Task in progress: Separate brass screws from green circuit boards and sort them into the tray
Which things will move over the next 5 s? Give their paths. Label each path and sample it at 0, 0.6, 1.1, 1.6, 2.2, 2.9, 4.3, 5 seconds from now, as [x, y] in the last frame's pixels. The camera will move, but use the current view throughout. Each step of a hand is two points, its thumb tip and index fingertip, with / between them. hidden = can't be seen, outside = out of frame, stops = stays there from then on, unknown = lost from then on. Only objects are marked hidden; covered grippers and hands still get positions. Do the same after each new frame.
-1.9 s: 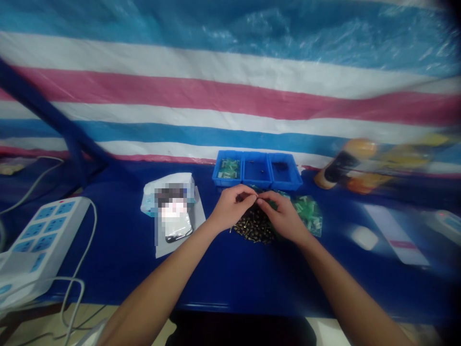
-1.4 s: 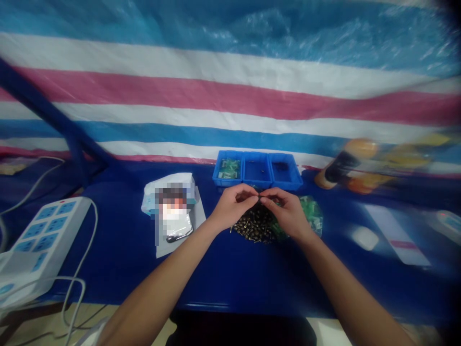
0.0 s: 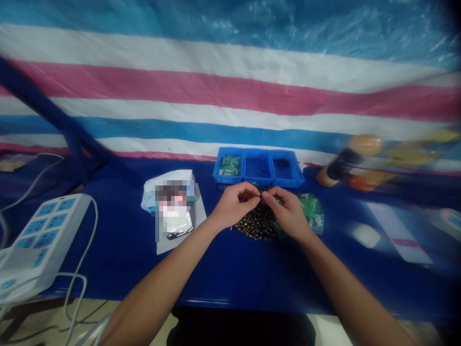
left hand: [260, 199]/[259, 198] [259, 195]/[259, 195] [251, 192]/[253, 192] [248, 199]/[251, 198] [249, 201]/[251, 200] stops
right hand: [265, 194]/[266, 203] [268, 190]/[269, 208] [278, 183]/[275, 184] [262, 202]/[254, 196] [261, 203]/[259, 201] [261, 203]/[260, 204] [266, 192]/[268, 199] [270, 195]/[265, 193]

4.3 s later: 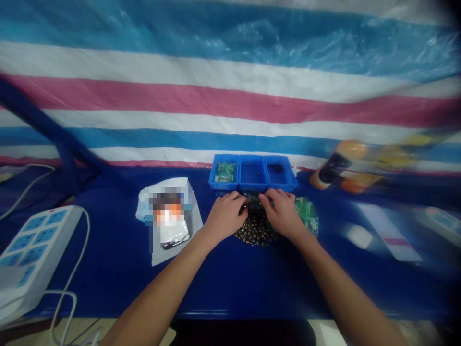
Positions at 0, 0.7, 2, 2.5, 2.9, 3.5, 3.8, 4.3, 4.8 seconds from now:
left hand: [245, 208]/[247, 206] [247, 209]/[248, 207] [247, 210]/[247, 206] [247, 210]/[247, 206] [245, 208]/[249, 209] [245, 202]/[250, 201] [248, 200]/[252, 198] [252, 202]/[255, 200] [253, 200]/[256, 196]
right hand: [261, 197]/[264, 204] [266, 200]/[261, 198] [264, 194]/[261, 196] [267, 189]/[271, 178] [259, 200]/[257, 197] [257, 205]/[253, 200] [252, 209]/[250, 204] [256, 209]/[252, 205] [259, 200]/[260, 202]

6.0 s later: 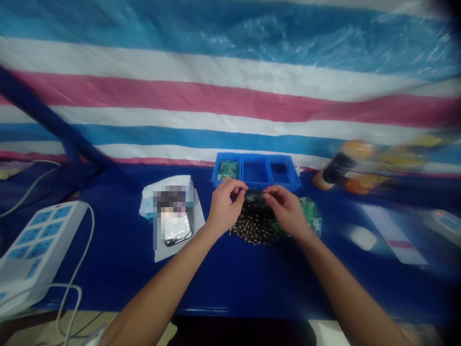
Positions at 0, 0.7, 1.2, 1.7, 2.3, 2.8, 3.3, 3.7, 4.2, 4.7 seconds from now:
left hand: [243, 191]/[248, 191] [248, 193]/[252, 181] [246, 198]/[251, 195] [249, 201]/[253, 198] [249, 200]/[254, 197] [244, 198]/[246, 200] [244, 200]/[250, 193] [249, 202]/[254, 198] [255, 198]/[250, 177] [258, 200]/[259, 194]
right hand: [265, 195]/[264, 194] [286, 181]/[282, 185] [260, 204]/[256, 202] [259, 206]/[259, 204] [270, 191]/[278, 208] [287, 181]/[288, 194] [266, 200]/[264, 195] [261, 204]/[257, 199] [268, 195]/[266, 192] [262, 198]/[262, 202]

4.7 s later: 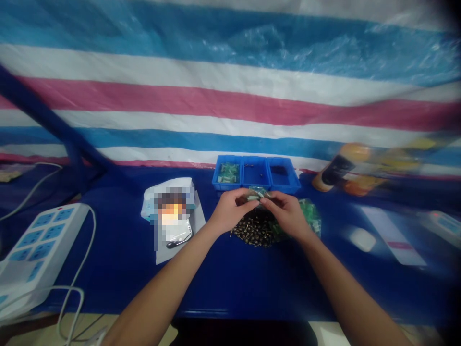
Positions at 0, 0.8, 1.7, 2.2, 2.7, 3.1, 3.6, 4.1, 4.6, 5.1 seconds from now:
small green circuit board: [257, 194] [256, 192] [228, 163] [229, 168] [232, 170] [231, 170] [233, 168] [231, 169] [230, 170] [229, 172]
left hand: [258, 202]/[260, 196] [258, 201]/[255, 189] [240, 169]/[226, 164] [233, 171]/[227, 167] [230, 168]/[229, 157] [224, 172]/[228, 171] [235, 170]/[233, 172] [243, 172]/[234, 175] [250, 176]/[243, 170] [245, 207]/[248, 207]
right hand: [262, 200]/[262, 204] [262, 199]/[262, 205] [268, 194]/[264, 196] [271, 198]/[268, 197] [270, 199]/[266, 198] [268, 200]/[265, 198] [267, 202]/[264, 199] [258, 212]/[259, 204] [255, 215]/[255, 210] [257, 213]/[254, 212]

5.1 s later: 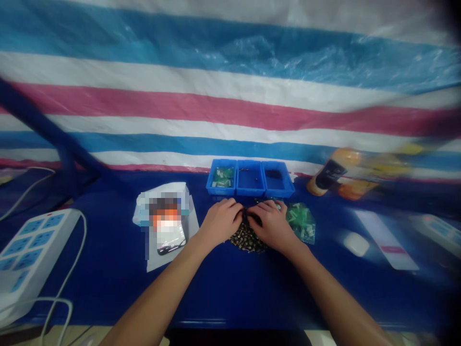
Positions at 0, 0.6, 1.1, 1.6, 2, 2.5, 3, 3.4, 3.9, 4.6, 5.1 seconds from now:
left hand: [239, 212]/[243, 212] [240, 214]/[242, 216] [240, 214]/[243, 213] [241, 215]/[242, 216] [247, 209]/[248, 208] [247, 205]/[247, 211] [243, 204]/[246, 205] [239, 211]/[236, 208] [239, 213]/[237, 215] [241, 216]/[241, 217] [249, 212]/[249, 206]
right hand: [251, 218]/[249, 217] [248, 219]/[247, 221] [248, 222]/[245, 223] [250, 218]/[248, 220] [253, 209]/[249, 209] [255, 205]/[254, 215] [275, 190]/[273, 199] [253, 213]/[254, 209] [252, 218]/[249, 217] [255, 213]/[252, 215] [256, 208]/[251, 207]

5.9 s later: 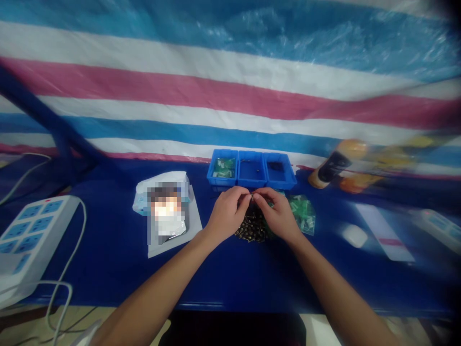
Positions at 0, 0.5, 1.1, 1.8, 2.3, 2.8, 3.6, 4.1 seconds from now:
left hand: [249, 197]/[250, 198] [251, 200]/[251, 204] [250, 202]/[252, 207] [250, 203]/[252, 209] [249, 203]/[250, 209] [247, 202]/[247, 208] [241, 193]/[236, 203] [235, 202]/[237, 198]
right hand: [257, 196]/[253, 197] [257, 200]/[253, 205] [256, 200]/[253, 204] [255, 202]/[252, 205] [255, 203]/[250, 206] [256, 201]/[250, 203] [260, 193]/[261, 204] [264, 195]/[259, 192]

